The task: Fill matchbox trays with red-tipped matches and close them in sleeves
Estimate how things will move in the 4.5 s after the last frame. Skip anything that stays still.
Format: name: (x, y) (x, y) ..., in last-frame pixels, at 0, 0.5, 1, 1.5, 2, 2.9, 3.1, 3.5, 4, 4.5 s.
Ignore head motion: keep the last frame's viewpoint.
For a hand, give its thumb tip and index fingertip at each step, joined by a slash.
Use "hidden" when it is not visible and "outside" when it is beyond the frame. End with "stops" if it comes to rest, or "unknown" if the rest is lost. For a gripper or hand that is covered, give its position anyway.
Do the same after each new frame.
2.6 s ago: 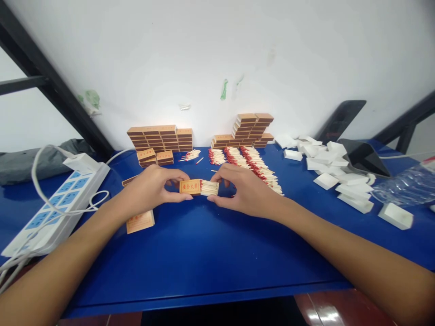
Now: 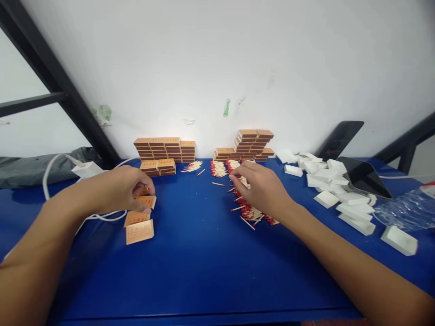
white matchbox tray: (293, 170) (293, 170) (294, 169) (227, 177) (201, 206) (193, 199) (191, 198) (195, 200) (199, 204) (201, 205)
small bunch of red-tipped matches: (193, 167) (193, 167) (193, 167) (193, 167) (191, 167) (192, 173) (194, 179) (194, 183) stops
left hand: (153, 205)/(147, 199) (197, 205)/(192, 202) (195, 201)/(190, 199) (200, 206)/(198, 188) (196, 210)/(191, 202) (188, 205)/(180, 201) (187, 204)/(179, 199) (191, 206)/(184, 201) (195, 211)/(187, 205) (196, 212)/(188, 206)
right hand: (234, 175)/(233, 181) (283, 159)/(285, 162) (296, 171)/(295, 171) (234, 185)/(236, 183) (202, 168)/(195, 165) (197, 170)/(197, 171) (202, 177)/(202, 178) (206, 184)/(207, 185) (204, 198)/(208, 200) (203, 198)/(208, 202)

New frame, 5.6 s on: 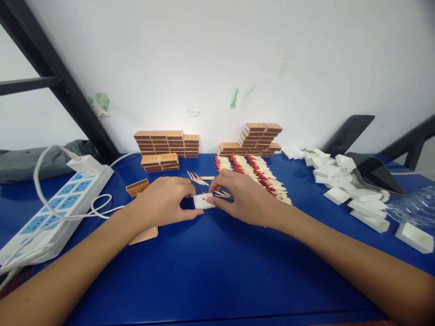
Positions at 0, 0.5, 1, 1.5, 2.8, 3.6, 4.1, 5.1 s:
right hand: (211, 197)/(212, 194) (214, 202)/(215, 204) (215, 203)/(219, 208) (214, 192)/(215, 196) (213, 200)/(215, 203) (211, 203)/(210, 208) (218, 188)/(222, 192) (222, 194)/(226, 195)

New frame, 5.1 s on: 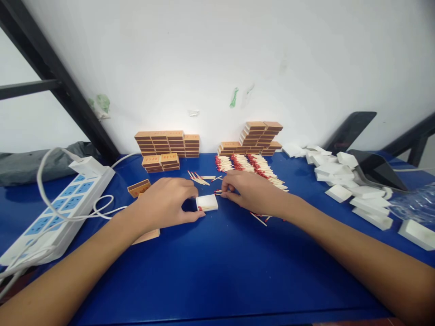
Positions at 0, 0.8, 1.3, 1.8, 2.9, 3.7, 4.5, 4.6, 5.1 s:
right hand: (223, 193)/(227, 195) (224, 190)/(227, 193) (210, 200)/(213, 205) (227, 186)/(228, 188) (228, 171)/(220, 171) (228, 183)/(229, 186) (214, 191)/(213, 194) (217, 185)/(214, 185) (216, 184)/(216, 187)

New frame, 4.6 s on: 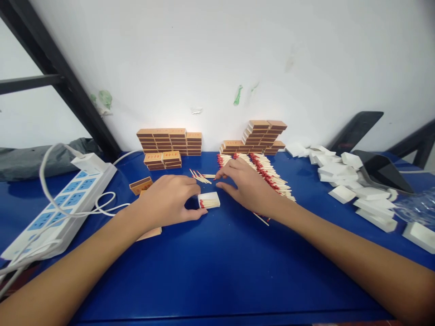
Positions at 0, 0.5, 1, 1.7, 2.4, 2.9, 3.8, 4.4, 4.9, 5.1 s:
right hand: (219, 183)/(217, 183) (218, 182)/(218, 186) (213, 178)/(216, 186) (212, 184)/(214, 189) (220, 185)/(222, 188) (218, 187)/(220, 190) (214, 185)/(210, 186) (213, 184)/(215, 187) (214, 183)/(216, 187) (211, 194)/(212, 198)

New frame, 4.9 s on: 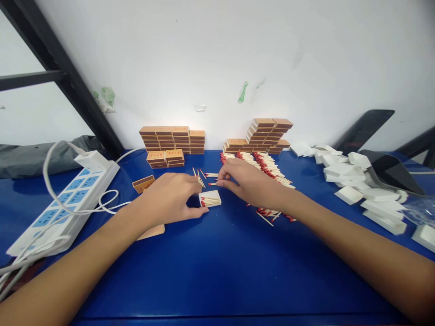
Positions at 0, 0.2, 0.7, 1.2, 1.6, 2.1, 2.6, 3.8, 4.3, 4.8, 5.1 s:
right hand: (218, 182)/(220, 186) (215, 194)/(215, 197) (222, 180)/(223, 183) (218, 177)/(218, 179) (220, 179)/(221, 183) (206, 182)/(210, 183) (215, 183)/(217, 188) (215, 190)/(218, 195) (216, 197)/(213, 200) (204, 173)/(208, 177) (202, 174)/(206, 178)

